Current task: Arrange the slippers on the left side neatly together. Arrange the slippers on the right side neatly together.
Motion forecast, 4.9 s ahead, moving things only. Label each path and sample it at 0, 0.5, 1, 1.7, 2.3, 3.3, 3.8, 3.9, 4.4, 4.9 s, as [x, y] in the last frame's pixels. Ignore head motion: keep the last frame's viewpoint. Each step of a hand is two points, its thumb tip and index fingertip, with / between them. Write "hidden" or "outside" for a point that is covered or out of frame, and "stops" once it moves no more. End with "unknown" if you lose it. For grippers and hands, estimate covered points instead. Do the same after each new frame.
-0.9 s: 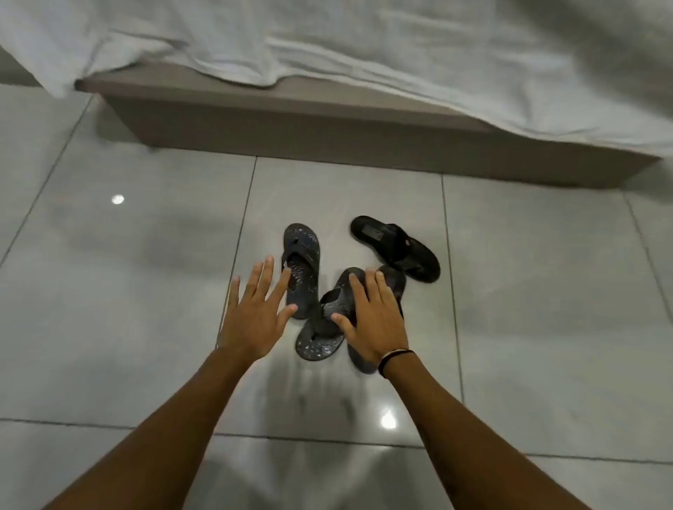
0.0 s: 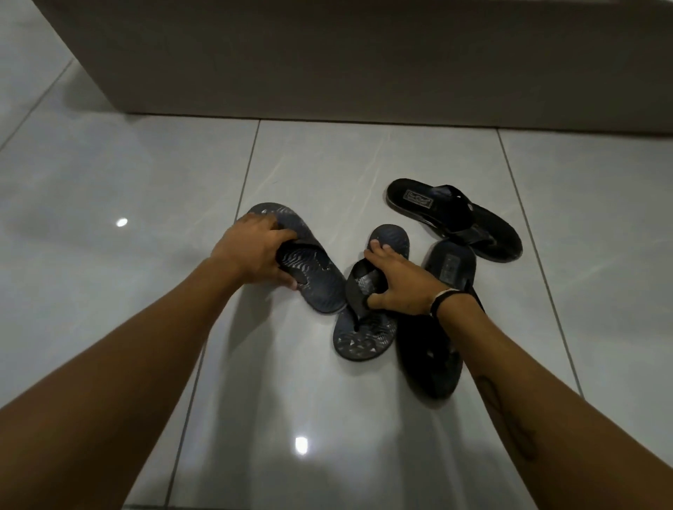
gray patterned flip-flop: [298, 258] [279, 253] [286, 263] [270, 283] [248, 299] stops
gray patterned flip-flop: [371, 293] [362, 282] [352, 281] [319, 285] [299, 298] stops
black flip-flop with heel label: [436, 319] [436, 319] [436, 319] [436, 319] [436, 319] [441, 316] [445, 288] [447, 287] [463, 290] [460, 292]
black flip-flop with heel label: [454, 219] [454, 219] [454, 219] [454, 219] [454, 219] [467, 223] [517, 296] [522, 299] [533, 295] [536, 300]
left hand: [299, 287]/[294, 236] [293, 249]/[251, 263] [309, 287]/[282, 239] [268, 337]/[274, 250] [248, 351]/[249, 262] [437, 357]/[445, 282] [448, 333]/[448, 256] [450, 331]/[451, 253] [476, 343]/[463, 256] [452, 334]/[438, 237]
right hand: [366, 301]/[367, 246] [356, 288]/[362, 230] [345, 320]/[356, 236] [316, 326]/[313, 241] [299, 340]/[295, 253] [478, 256]/[475, 226] [522, 323]/[515, 286] [529, 319]/[524, 269] [520, 318]/[520, 262] [493, 283]/[508, 219]

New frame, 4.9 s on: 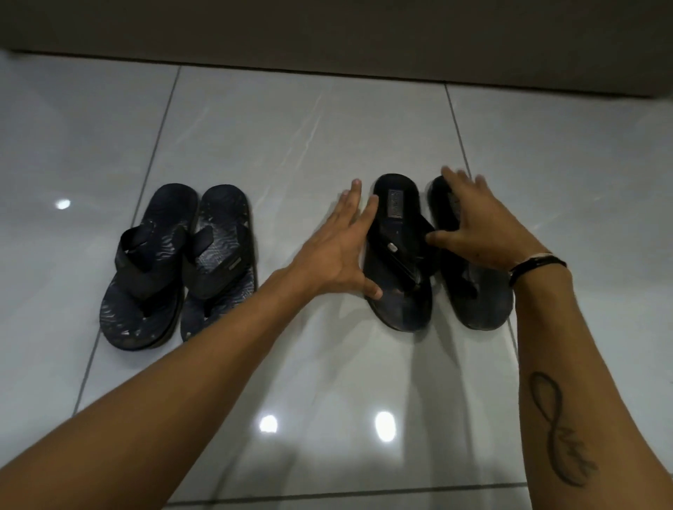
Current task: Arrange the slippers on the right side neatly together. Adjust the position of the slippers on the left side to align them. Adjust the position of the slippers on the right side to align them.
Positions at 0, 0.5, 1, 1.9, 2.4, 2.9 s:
gray patterned flip-flop: [150, 265] [143, 268] [68, 281] outside [43, 232] hidden
gray patterned flip-flop: [219, 261] [218, 267] [133, 283] [30, 290] [73, 283] hidden
black flip-flop with heel label: [397, 252] [400, 254] [400, 254] [400, 254] [400, 254] [445, 256]
black flip-flop with heel label: [468, 252] [451, 253] [451, 253] [451, 253] [451, 253] [510, 259]
left hand: [385, 295]/[371, 189] [192, 298]/[182, 195] [73, 342]/[89, 231] [2, 311]/[17, 207] [363, 273]/[348, 182] [470, 308]/[458, 216]
right hand: [429, 239]/[445, 168] [225, 295]/[228, 197] [117, 342]/[132, 239] [7, 319]/[51, 203] [381, 251]/[387, 175] [510, 306]/[503, 236]

